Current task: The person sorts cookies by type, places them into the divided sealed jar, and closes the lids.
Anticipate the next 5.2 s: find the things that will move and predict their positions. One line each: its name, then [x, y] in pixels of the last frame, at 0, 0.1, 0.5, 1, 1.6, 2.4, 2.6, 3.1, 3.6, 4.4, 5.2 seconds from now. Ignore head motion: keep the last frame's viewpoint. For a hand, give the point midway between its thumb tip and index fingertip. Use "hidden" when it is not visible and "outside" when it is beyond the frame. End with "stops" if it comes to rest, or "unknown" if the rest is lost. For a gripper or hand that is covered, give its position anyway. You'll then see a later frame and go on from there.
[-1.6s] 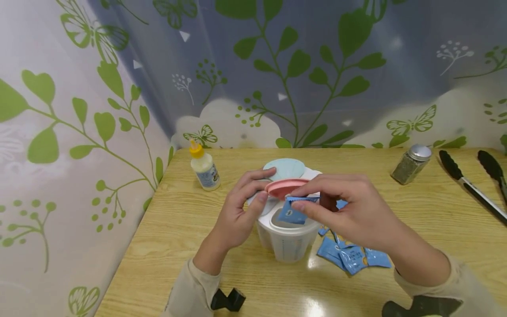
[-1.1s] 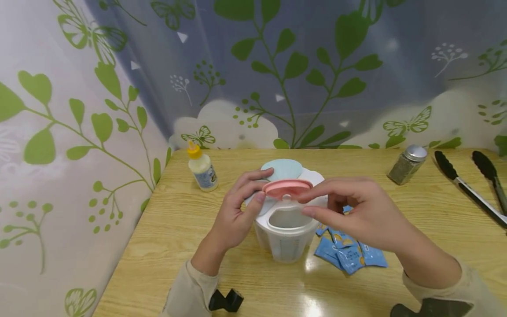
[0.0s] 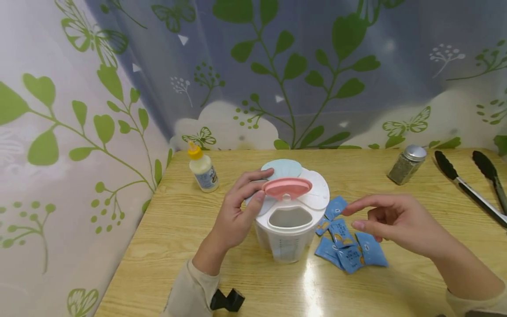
blue cookie packet: [372, 249] [372, 249] [372, 249] [369, 248] [375, 251] [379, 245] [377, 245] [372, 239] [364, 224] [321, 197] [301, 203]
right hand: [347, 215] [348, 217] [355, 229] [362, 238] [364, 241] [372, 233] [370, 232] [367, 223] [361, 208] [325, 188] [306, 200]

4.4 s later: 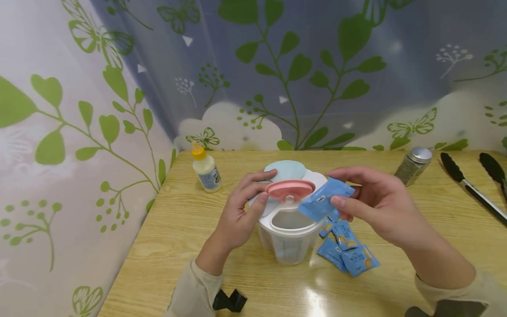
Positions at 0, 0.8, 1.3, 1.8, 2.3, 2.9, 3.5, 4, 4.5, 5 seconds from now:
blue cookie packet: [326, 200] [307, 205] hidden hidden hidden hidden hidden hidden hidden hidden
right hand: [329, 190] [310, 201] [321, 205] [337, 215] [343, 230] [350, 244] [350, 252] [349, 256] [351, 256] [365, 244]

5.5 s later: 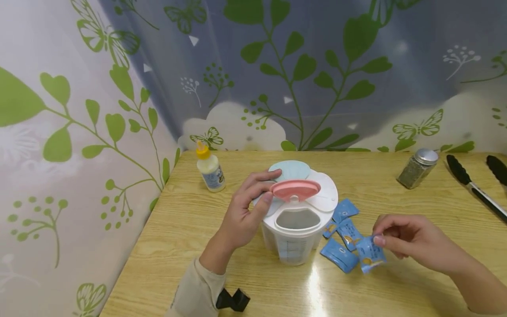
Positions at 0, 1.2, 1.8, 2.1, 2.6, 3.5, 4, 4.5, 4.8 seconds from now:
blue cookie packet: [370, 253] [322, 211] [295, 222] hidden hidden hidden hidden hidden hidden
right hand: [372, 234] [333, 193] [319, 205] [324, 208] [342, 213] [331, 235] [334, 245] [333, 249] [335, 251]

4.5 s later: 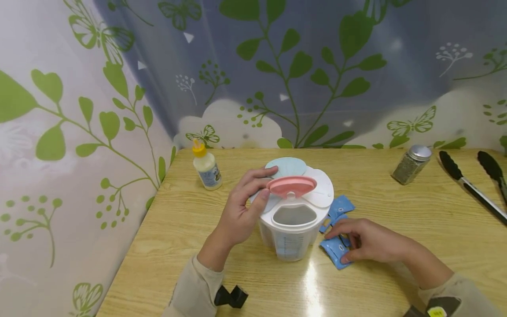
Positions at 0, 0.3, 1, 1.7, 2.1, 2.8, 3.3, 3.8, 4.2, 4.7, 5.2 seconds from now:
blue cookie packet: [336, 252] [340, 257] [344, 252] [342, 235] [324, 213] [289, 218] stops
right hand: [329, 245] [331, 247] [339, 240] [338, 224] [326, 201] [308, 204] [331, 199] [343, 202] [331, 211] [321, 220] [318, 220]

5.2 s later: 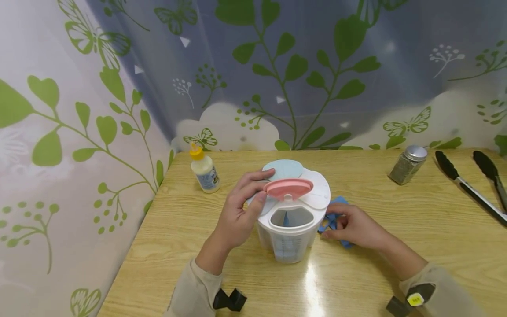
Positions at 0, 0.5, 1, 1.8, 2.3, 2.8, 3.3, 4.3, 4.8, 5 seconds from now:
blue cookie packet: [326, 225] [329, 222] [336, 220] [344, 219] [341, 214] [306, 201] [297, 212] hidden hidden hidden
right hand: [316, 221] [317, 222] [326, 214] [342, 205] [341, 195] [313, 187] [301, 201] [340, 203] [343, 216] [344, 223]

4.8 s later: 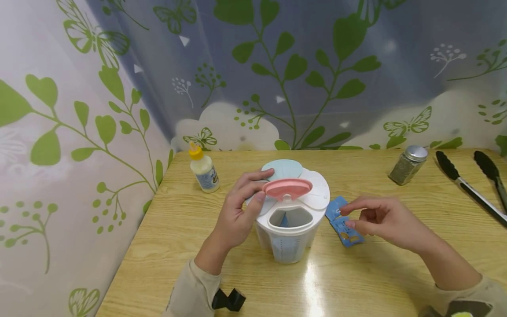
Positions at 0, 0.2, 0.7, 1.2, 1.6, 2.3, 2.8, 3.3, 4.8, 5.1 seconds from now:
blue cookie packet: [348, 232] [348, 232] [348, 232] [346, 230] [342, 221] [353, 225] [345, 217] [314, 206] [293, 223] [293, 223]
right hand: [342, 216] [343, 223] [345, 231] [343, 232] [348, 226] [358, 212] [350, 201] [323, 192] [336, 194] [331, 198]

